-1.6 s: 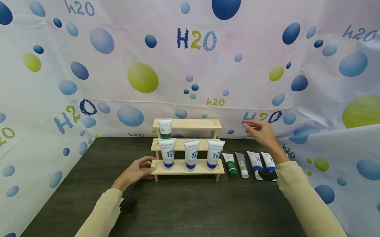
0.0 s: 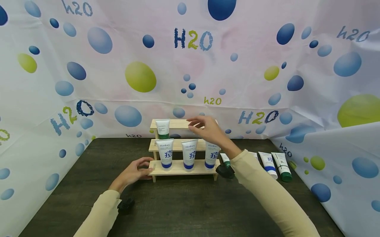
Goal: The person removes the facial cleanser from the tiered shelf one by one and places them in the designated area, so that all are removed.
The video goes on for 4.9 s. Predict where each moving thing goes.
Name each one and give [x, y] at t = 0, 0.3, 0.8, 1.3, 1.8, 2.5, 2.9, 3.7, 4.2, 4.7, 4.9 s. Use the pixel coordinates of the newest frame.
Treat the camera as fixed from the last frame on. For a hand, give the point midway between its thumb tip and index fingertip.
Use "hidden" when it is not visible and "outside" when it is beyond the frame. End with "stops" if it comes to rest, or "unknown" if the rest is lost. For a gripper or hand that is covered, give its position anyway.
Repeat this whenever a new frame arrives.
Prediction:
white and green cleanser tube: [163, 130] [163, 130] [163, 130] [163, 130] [163, 130] [163, 130] [163, 129] [166, 121] [176, 106] [193, 103] [202, 105]
right hand: [187, 125] [177, 124] [168, 124] [166, 124] [166, 126] [164, 129] [165, 127] [167, 116] [179, 101] [197, 97] [205, 99]

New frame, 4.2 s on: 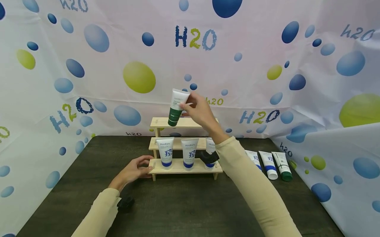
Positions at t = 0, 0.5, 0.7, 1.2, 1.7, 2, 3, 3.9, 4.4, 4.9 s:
white and green cleanser tube: [177, 107] [194, 105] [203, 107] [218, 117] [227, 129] [232, 135] [251, 151] [263, 162] [270, 171] [277, 181]
right hand: [179, 102] [198, 98] [206, 100] [221, 109] [230, 121] [235, 128] [252, 144] [267, 158] [272, 165] [281, 174]

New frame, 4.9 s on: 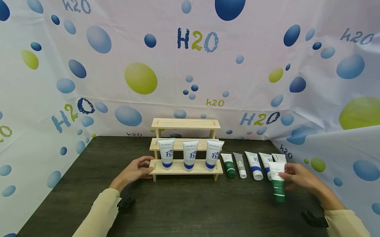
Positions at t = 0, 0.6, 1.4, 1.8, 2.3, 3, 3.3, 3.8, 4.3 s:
white and green cleanser tube: [278, 182] [281, 190] [283, 195] [285, 197] [287, 199] stops
right hand: [281, 175] [285, 185] [284, 186] [285, 189] [287, 193] [291, 187] [283, 176] [265, 165] [248, 161]

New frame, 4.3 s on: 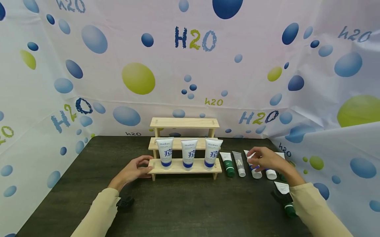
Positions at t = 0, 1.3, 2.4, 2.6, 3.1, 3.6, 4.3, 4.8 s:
white and blue cleanser tube: [211, 153] [211, 153] [211, 153] [211, 153] [211, 153] [212, 154] [216, 154] [219, 154]
right hand: [247, 160] [221, 153] [216, 154] [214, 152] [213, 152] [214, 152] [218, 151] [220, 150]

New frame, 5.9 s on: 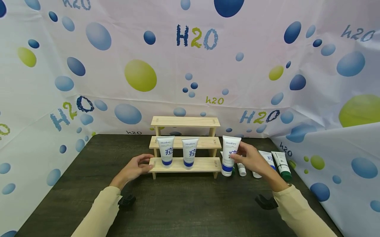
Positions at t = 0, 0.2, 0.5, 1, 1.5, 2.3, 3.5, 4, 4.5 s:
white and blue cleanser tube: [229, 156] [231, 156] [234, 157] [238, 159] [243, 160] [253, 167] [265, 180] [266, 186] [267, 190]
right hand: [230, 152] [232, 152] [235, 153] [239, 154] [246, 153] [255, 160] [268, 171] [268, 175] [268, 179]

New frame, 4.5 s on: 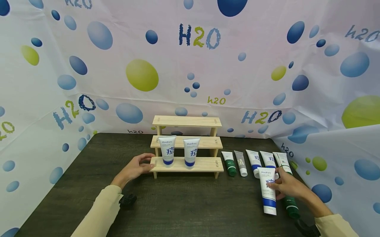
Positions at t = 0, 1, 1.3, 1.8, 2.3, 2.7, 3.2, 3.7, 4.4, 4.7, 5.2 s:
white and blue cleanser tube: [268, 191] [270, 199] [269, 200] [271, 201] stops
right hand: [270, 179] [271, 185] [270, 187] [273, 188] [273, 185] [268, 178] [258, 172] [248, 168] [222, 160] [216, 158] [208, 155]

